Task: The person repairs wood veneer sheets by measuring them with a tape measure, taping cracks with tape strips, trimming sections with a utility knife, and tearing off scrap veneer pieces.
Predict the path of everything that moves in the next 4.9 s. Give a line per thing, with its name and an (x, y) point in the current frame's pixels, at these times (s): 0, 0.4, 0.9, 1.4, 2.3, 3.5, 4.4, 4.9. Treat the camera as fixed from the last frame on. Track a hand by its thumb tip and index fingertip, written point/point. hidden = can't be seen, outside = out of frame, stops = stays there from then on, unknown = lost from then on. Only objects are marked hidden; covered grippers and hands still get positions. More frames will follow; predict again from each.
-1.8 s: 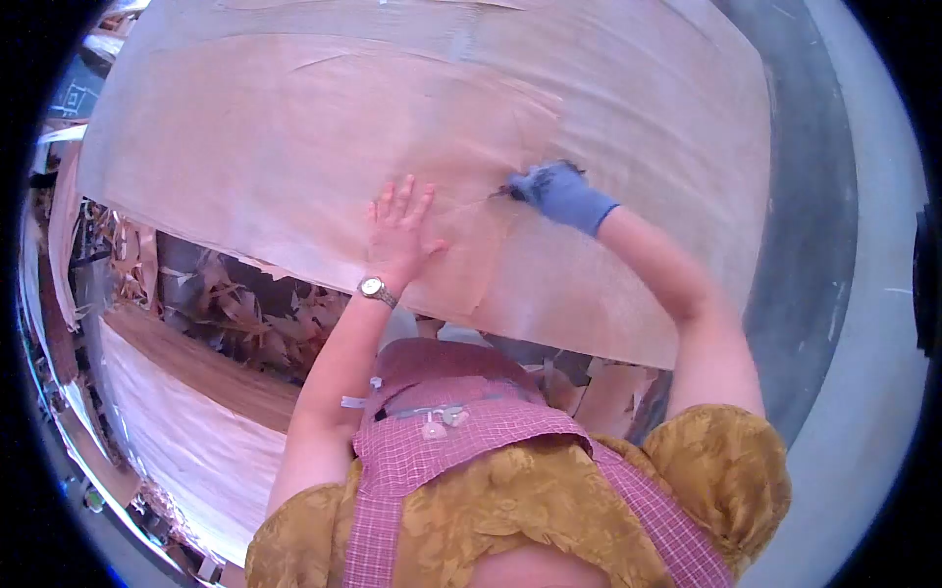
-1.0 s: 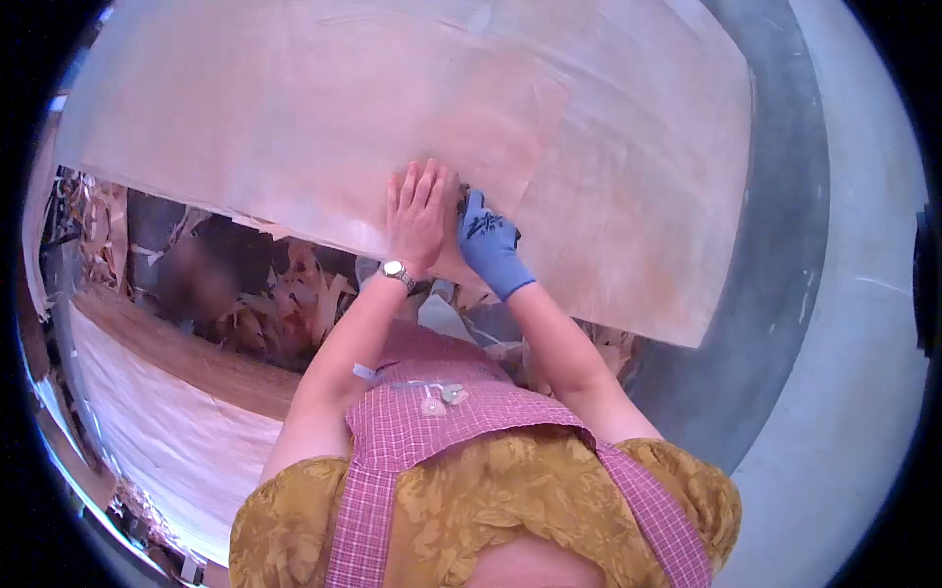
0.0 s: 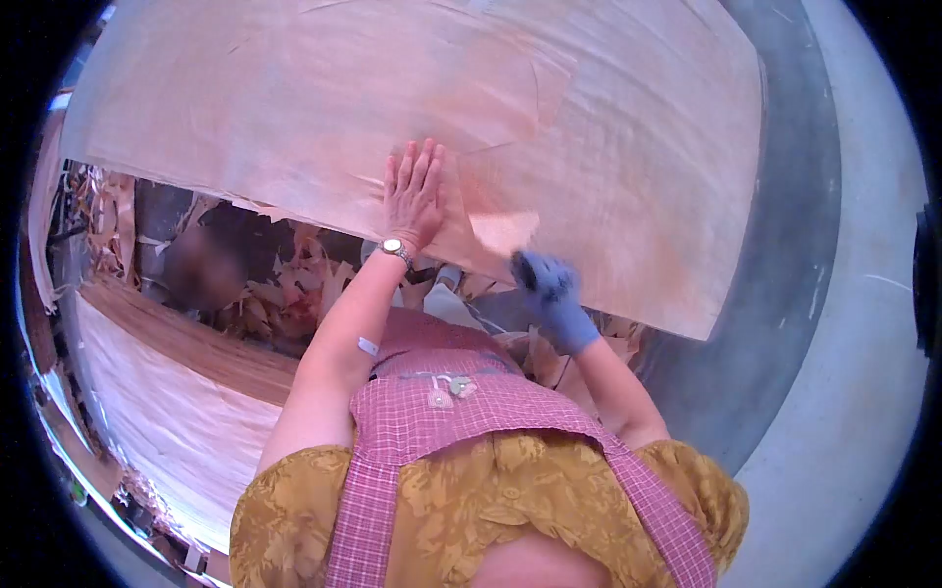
utility knife: (520, 266) (442, 265) (423, 318) (508, 173) (617, 250) (568, 192) (556, 147) (626, 236)
white tape strip: (368, 347) (368, 347) (363, 326) (452, 173) (582, 285) (537, 189) (534, 208) (557, 242)
left hand: (440, 187)/(440, 147) (407, 116)/(401, 98) (371, 61)/(377, 57) (398, 78)/(381, 56) (464, 196)/(469, 161) (476, 280)/(479, 234) (527, 168)/(544, 142) (543, 215)/(569, 192)
right hand: (515, 275)/(518, 257) (439, 281)/(432, 260) (416, 352)/(402, 332) (489, 202)/(486, 209) (599, 270)/(593, 258) (553, 199)/(546, 192) (541, 156)/(545, 160) (603, 239)/(596, 239)

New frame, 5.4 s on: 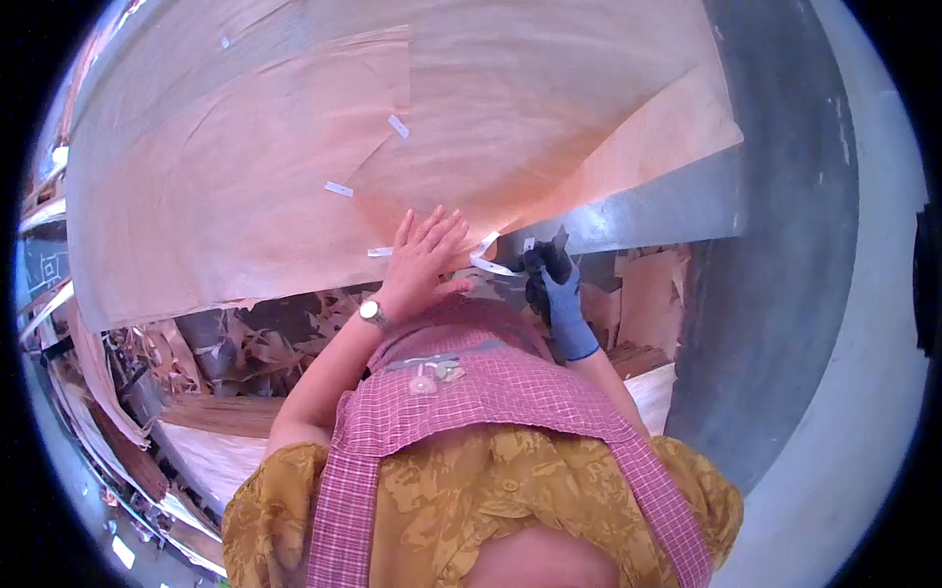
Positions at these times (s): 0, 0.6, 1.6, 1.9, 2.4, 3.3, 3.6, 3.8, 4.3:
utility knife: (558, 248) (628, 243) (707, 294) (712, 306) (706, 315) (436, 82) (375, 46) (344, 32) (370, 44)
white tape strip: (493, 265) (542, 218) (649, 300) (652, 310) (646, 324) (391, 113) (355, 67) (324, 52) (385, 77)
veneer patch sheet: (235, 184) (235, 184) (235, 184) (235, 184) (235, 184) (220, 159) (180, 148) stops
large veneer sheet: (537, 88) (537, 88) (537, 88) (536, 87) (543, 73) (486, 7) stops
left hand: (467, 272)/(468, 227) (452, 263)/(464, 239) (536, 359)/(556, 327) (598, 161)/(572, 136) (626, 214)/(633, 180) (375, 38)/(382, 33) outside (229, 28)/(210, 25) (350, 82)/(348, 55)
right hand: (532, 256)/(531, 249) (625, 225)/(615, 227) (704, 276)/(697, 277) (706, 291)/(706, 289) (691, 295)/(692, 292) (402, 104)/(405, 105) (357, 62)/(362, 61) (335, 47)/(343, 40) (366, 57)/(382, 46)

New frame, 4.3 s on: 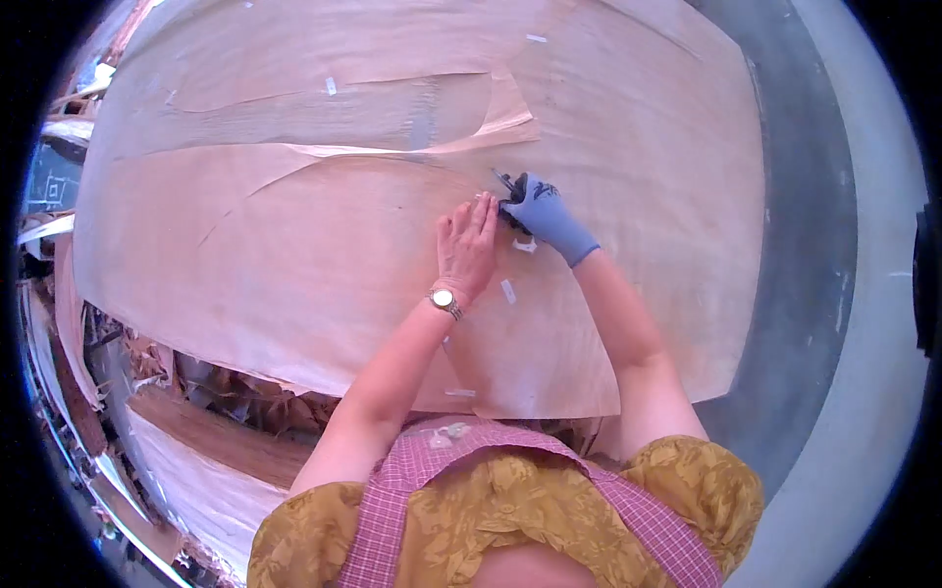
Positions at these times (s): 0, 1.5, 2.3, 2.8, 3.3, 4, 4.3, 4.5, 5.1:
utility knife: (511, 187) (298, 321) (252, 285) (254, 290) (255, 291) (262, 293) (234, 251) (218, 222) (218, 217)
white tape strip: (521, 243) (277, 310) (238, 277) (239, 281) (242, 284) (246, 285) (220, 245) (206, 227) (210, 235)
veneer patch sheet: (294, 250) (228, 233) (242, 223) (252, 222) (256, 219) (249, 205) (210, 192) (185, 226) (185, 226)
left hand: (484, 234)/(492, 200) (186, 159)/(197, 142) (193, 158)/(196, 144) (189, 160)/(191, 140) (189, 159)/(191, 142) (162, 157)/(162, 157) (125, 167)/(119, 152) (174, 226)/(167, 203) (205, 247)/(205, 228)
right hand: (505, 204)/(520, 193) (287, 328)/(288, 315) (243, 293)/(249, 282) (246, 293)/(252, 284) (247, 296)/(256, 286) (251, 298)/(261, 288) (223, 261)/(230, 254) (209, 237)/(215, 237) (207, 235)/(216, 239)

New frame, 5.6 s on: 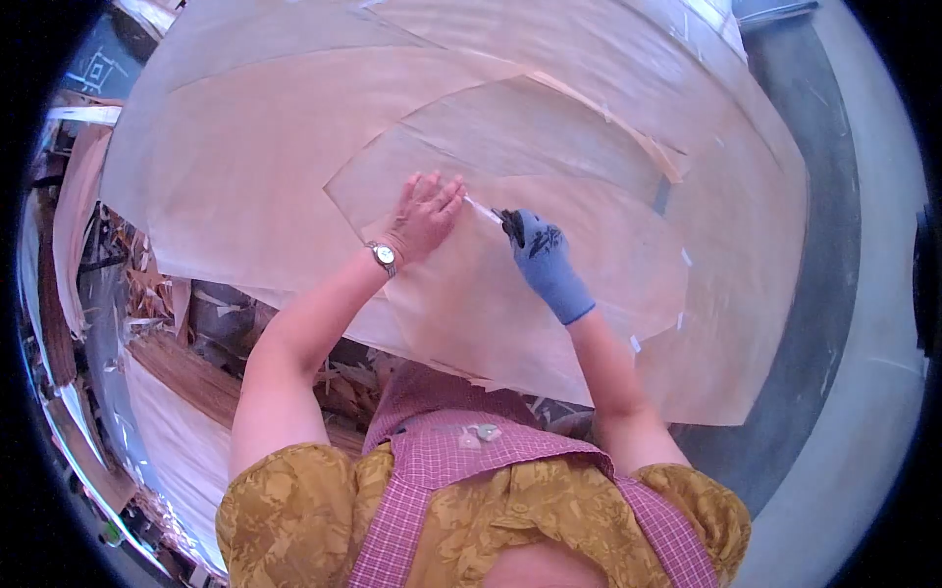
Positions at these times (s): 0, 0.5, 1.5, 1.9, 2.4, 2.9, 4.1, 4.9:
utility knife: (511, 226) (491, 292) (405, 230) (401, 215) (413, 317) (415, 304) (458, 51) (467, 45)
white tape strip: (483, 210) (479, 259) (363, 245) (393, 231) (394, 336) hidden hidden hidden
veneer patch sheet: (272, 154) (272, 154) (272, 154) (272, 154) (272, 154) (272, 154) (268, 158) (262, 127)
left hand: (450, 212)/(459, 191) (459, 236)/(473, 247) (353, 274)/(337, 246) (376, 263)/(367, 238) (365, 360)/(349, 337) (418, 354)/(398, 335) (282, 280)/(261, 238) (204, 92)/(214, 49)
right hand: (512, 229)/(512, 219) (507, 291)/(501, 270) (383, 245)/(386, 251) (401, 232)/(411, 219) (404, 334)/(408, 338) (423, 309)/(424, 298) (450, 60)/(463, 47) (431, 70)/(454, 59)

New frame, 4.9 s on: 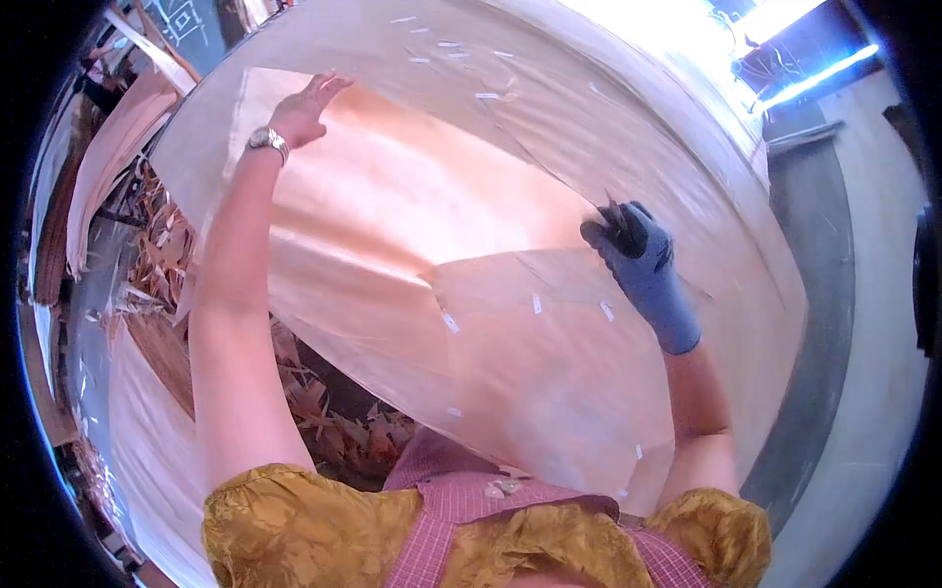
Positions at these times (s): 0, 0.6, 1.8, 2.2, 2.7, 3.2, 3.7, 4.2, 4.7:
utility knife: (617, 220) (611, 377) (752, 347) (790, 281) (731, 372) (699, 387) (713, 357) (634, 267) (628, 283)
veneer patch sheet: (390, 198) (515, 205) (681, 310) (693, 258) (695, 270) (663, 283) (637, 275) stops
left hand: (319, 122)/(344, 83) (623, 70)/(628, 64) (673, 396)/(688, 370) (735, 235)/(730, 229) (687, 308)/(702, 302) (645, 312)/(657, 301) (660, 312)/(666, 288) (612, 262)/(612, 240) (610, 267)/(614, 245)
right hand: (588, 233)/(600, 225) (597, 387)/(579, 386) (754, 358)/(755, 356) (791, 288)/(790, 283) (737, 378)/(740, 365) (705, 392)/(709, 380) (707, 358)/(710, 357) (635, 280)/(638, 276) (630, 298)/(634, 290)

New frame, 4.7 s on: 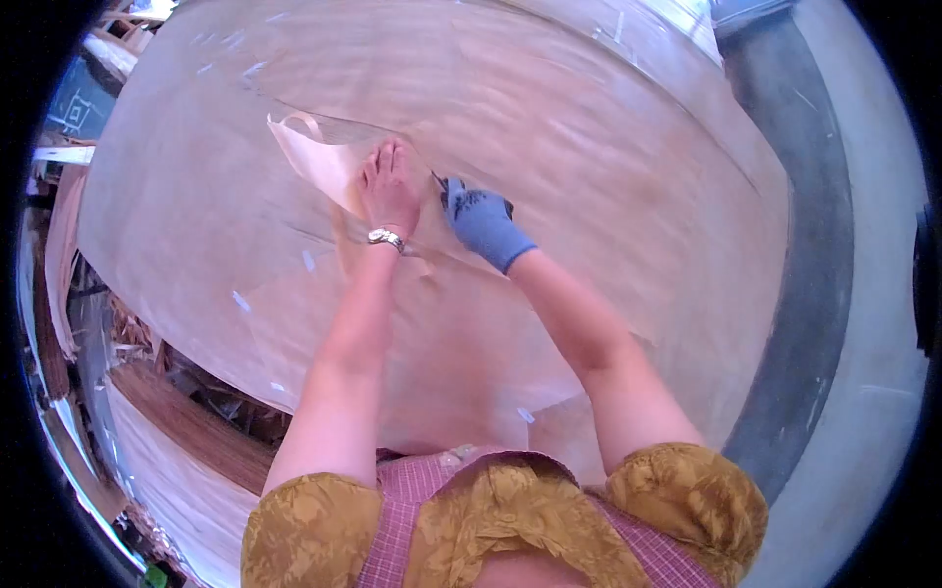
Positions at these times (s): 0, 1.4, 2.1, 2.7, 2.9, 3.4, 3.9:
utility knife: (443, 185) (501, 137) (607, 180) (652, 276) (655, 335) (662, 190) (677, 200)
veneer patch sheet: (515, 169) (515, 169) (515, 169) (515, 169) (515, 169) (549, 156) (566, 113)
long veneer offcut: hidden hidden hidden hidden (495, 199) (495, 199) (463, 189)
left hand: (402, 174)/(399, 144) (489, 197)/(483, 167) (457, 155)/(456, 97) (612, 259)/(629, 222) (614, 260)/(628, 224) (626, 256)/(638, 211) (612, 224)/(621, 201)
right hand: (451, 204)/(460, 193) (511, 142)/(509, 138) (613, 185)/(614, 182) (657, 287)/(661, 282) (656, 342)/(662, 339) (671, 200)/(675, 187) (691, 214)/(698, 191)

